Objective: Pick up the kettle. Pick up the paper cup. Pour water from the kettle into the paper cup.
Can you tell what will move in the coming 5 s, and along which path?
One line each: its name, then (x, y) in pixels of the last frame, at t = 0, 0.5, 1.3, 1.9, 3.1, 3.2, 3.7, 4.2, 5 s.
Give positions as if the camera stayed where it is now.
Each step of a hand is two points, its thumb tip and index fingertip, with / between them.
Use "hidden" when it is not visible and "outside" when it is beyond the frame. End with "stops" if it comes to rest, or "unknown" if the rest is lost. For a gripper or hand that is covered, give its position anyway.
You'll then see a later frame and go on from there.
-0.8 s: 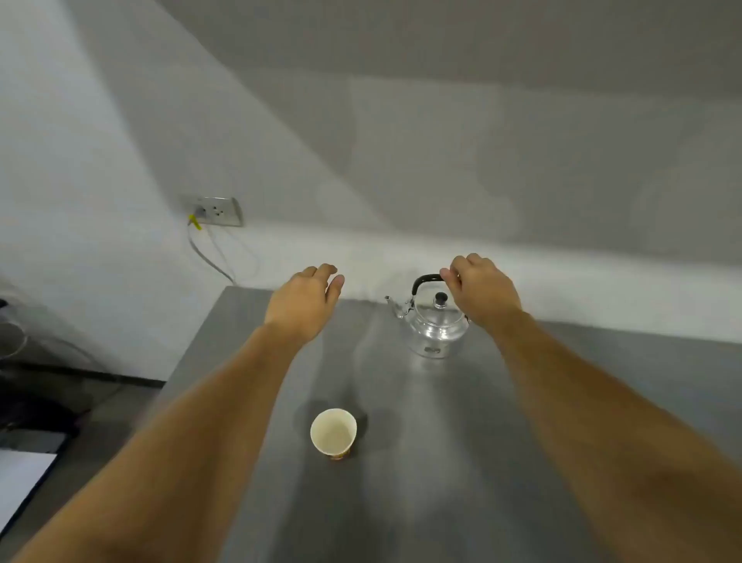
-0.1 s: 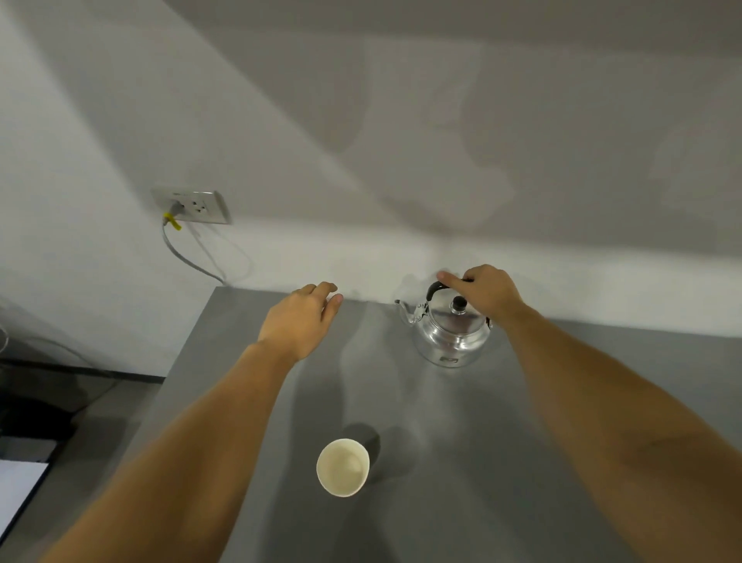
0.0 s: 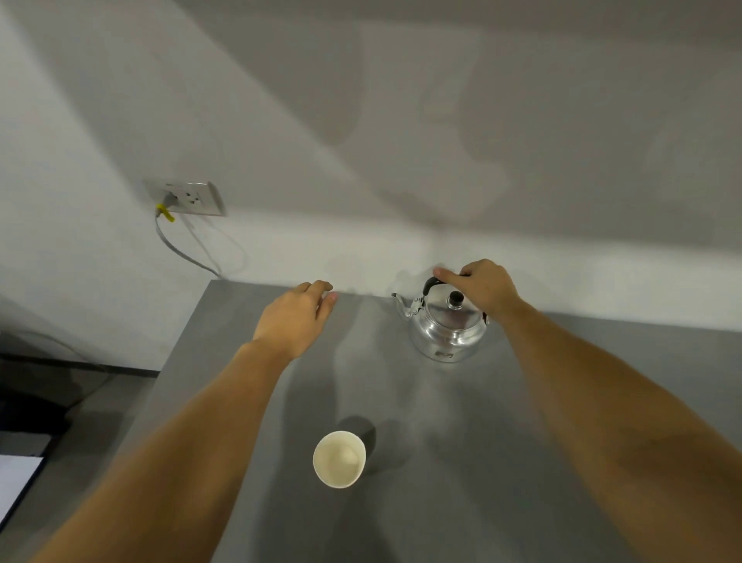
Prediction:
silver kettle with black handle: (449, 326) (446, 365) (456, 455) (437, 451) (442, 439) (442, 439) (442, 436) stops
left hand: (331, 293)/(327, 289) (302, 420)/(317, 398) (358, 489)/(347, 441) (357, 485)/(348, 437) (357, 483)/(348, 434) (358, 483)/(348, 433) (358, 483)/(350, 434) stops
right hand: (434, 268)/(473, 292) (434, 303)/(465, 335) (426, 406)/(478, 428) (371, 422)/(419, 427) (350, 418)/(393, 429) (351, 418)/(392, 429) (347, 416)/(387, 427) (345, 415)/(380, 425) (347, 414)/(377, 425)

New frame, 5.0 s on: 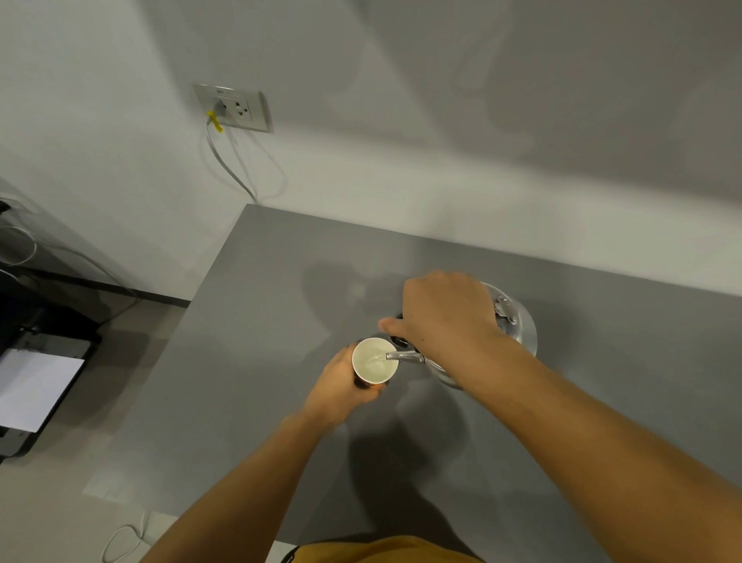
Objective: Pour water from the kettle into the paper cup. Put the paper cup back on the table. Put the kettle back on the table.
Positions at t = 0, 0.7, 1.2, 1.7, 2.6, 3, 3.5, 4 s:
silver kettle with black handle: (478, 337) (477, 336) (476, 356) (476, 390) (498, 315) (484, 263) (480, 253) (482, 252)
left hand: (388, 386)/(383, 348) (386, 386)/(380, 350) (384, 388)/(376, 349) (389, 392)/(375, 354) (362, 280)/(371, 290) (373, 245)/(375, 262) (378, 244)/(379, 261) (382, 246)/(381, 264)
right hand: (392, 313)/(424, 318) (386, 314)/(422, 317) (412, 316)/(460, 327) (458, 335)/(505, 374) (516, 242)/(530, 292) (506, 210)/(515, 233) (498, 198)/(503, 221) (498, 191)/(502, 220)

